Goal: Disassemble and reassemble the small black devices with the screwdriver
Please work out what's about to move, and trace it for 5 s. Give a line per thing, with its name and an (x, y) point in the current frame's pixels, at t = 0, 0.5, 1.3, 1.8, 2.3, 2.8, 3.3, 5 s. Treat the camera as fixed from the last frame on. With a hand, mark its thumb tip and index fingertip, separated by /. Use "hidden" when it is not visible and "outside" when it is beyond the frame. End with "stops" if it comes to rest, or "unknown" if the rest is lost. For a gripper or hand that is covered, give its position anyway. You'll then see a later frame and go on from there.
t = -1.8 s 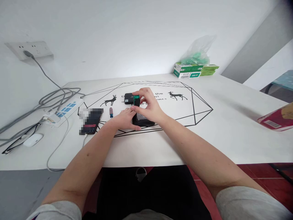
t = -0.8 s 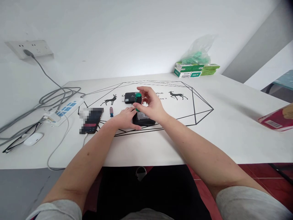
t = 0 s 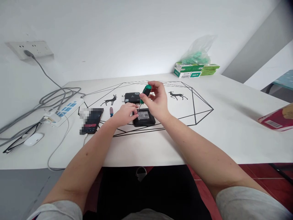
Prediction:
green and black screwdriver: (145, 94) (151, 91) (162, 101) (169, 107) stops
small red and blue screwdriver: (111, 113) (115, 108) (119, 103) (121, 101) (122, 99) (123, 99) (119, 104) (115, 108)
left hand: (137, 115)/(135, 118) (122, 110)/(124, 112) (116, 93)/(113, 92) (121, 94)/(114, 94) (124, 95)/(117, 90) (126, 98)/(119, 88) (119, 101)/(112, 95) (141, 126)/(138, 104)
right hand: (141, 95)/(146, 84) (147, 91)/(152, 82) (156, 101)/(159, 95) (145, 128)/(138, 111) (144, 129)/(138, 111) (141, 128)/(136, 109) (143, 127)/(135, 109) (138, 121)/(136, 109)

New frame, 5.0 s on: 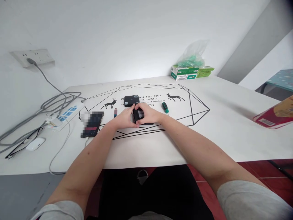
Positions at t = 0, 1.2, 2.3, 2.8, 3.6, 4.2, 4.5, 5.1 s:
black device cover with label and metal plate: (141, 116) (141, 132) stops
black device case shell: (141, 122) (139, 116) (139, 118) (139, 117) (137, 113) (135, 111) (136, 111) (132, 110)
green circuit board: hidden (139, 114) (140, 117) (139, 113) (152, 106) (153, 110) stops
left hand: (140, 128)/(137, 106) (135, 122)/(133, 111) (134, 121)/(134, 114) (136, 118)/(134, 111) (135, 121)/(132, 105) (133, 118)/(130, 104) (134, 118)/(130, 104) (137, 142)/(133, 130)
right hand: (137, 124)/(135, 111) (153, 144)/(151, 129) (134, 116)/(133, 117) (136, 107)/(139, 110) (153, 102)/(154, 100) (157, 109)/(157, 104) (156, 110)/(158, 107) (163, 107)/(165, 102)

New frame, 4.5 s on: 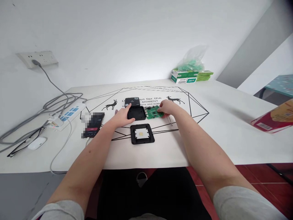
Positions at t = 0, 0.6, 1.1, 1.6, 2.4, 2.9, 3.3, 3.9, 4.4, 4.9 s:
green and black screwdriver: (169, 119) (167, 112) (138, 107) (138, 108) (136, 110) (135, 110) (134, 111) (136, 110) stops
green circuit board: (154, 112) (160, 114) stops
left hand: (135, 120)/(131, 105) (137, 144)/(133, 132) (139, 139)/(134, 129) (140, 138)/(135, 128) (140, 139)/(136, 128) (140, 139)/(135, 128) (139, 139)/(135, 128) (134, 124)/(132, 123) (135, 127)/(132, 115) (136, 131)/(130, 114)
right hand: (156, 112)/(158, 109) (163, 109)/(165, 105) (135, 107)/(136, 97) (135, 108)/(134, 98) (132, 112)/(131, 102) (134, 109)/(130, 102) (137, 106)/(131, 103) (136, 107)/(131, 100) (135, 108)/(135, 103) (139, 105)/(132, 100)

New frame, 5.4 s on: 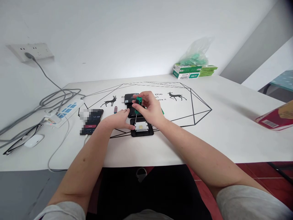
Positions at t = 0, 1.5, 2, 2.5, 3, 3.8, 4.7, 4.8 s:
left hand: (135, 128)/(131, 110) (136, 128)/(133, 110) (136, 128)/(132, 111) (135, 128)/(132, 110) (137, 125)/(137, 116) (123, 111)/(124, 113) (120, 110)/(122, 112) (120, 111)/(122, 112)
right hand: (133, 105)/(136, 98) (133, 106)/(132, 97) (134, 106)/(134, 96) (139, 104)/(133, 94) (139, 102)/(139, 90) (138, 105)/(138, 93) (137, 107)/(135, 96) (137, 107)/(135, 96)

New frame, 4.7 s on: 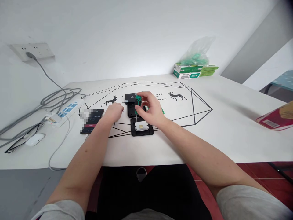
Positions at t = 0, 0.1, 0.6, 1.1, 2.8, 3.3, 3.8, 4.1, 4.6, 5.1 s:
left hand: (121, 110)/(122, 111) (121, 110)/(123, 111) (120, 111)/(124, 111) (130, 123)/(135, 118) (135, 131)/(138, 114) (136, 132)/(138, 115) (136, 131)/(137, 114) (136, 131)/(138, 115) (136, 132)/(137, 115) (136, 132)/(136, 114)
right hand: (137, 107)/(136, 96) (137, 107)/(136, 96) (137, 107)/(136, 96) (136, 109)/(134, 97) (134, 107)/(139, 101) (139, 100)/(133, 103) (136, 105)/(133, 101) (140, 102)/(130, 102) (135, 109)/(134, 99) (135, 107)/(133, 101)

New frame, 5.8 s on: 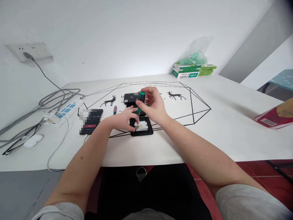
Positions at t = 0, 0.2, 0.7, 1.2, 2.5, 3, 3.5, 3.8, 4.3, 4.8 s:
green and black screwdriver: (141, 103) (142, 103) (143, 103) (142, 103) (143, 103) (142, 106) (146, 106) stops
left hand: (134, 131)/(137, 126) (134, 131)/(135, 131) (128, 116)/(127, 118) (123, 113)/(124, 115) (139, 132)/(137, 121) (139, 132)/(134, 126) stops
right hand: (137, 102)/(141, 92) (138, 101)/(141, 91) (139, 104)/(139, 95) (139, 105)/(138, 97) (139, 105)/(139, 97) (136, 105)/(140, 99) (145, 101)/(144, 99) (146, 98)/(143, 99) (144, 103)/(147, 99) (147, 94)/(142, 97)

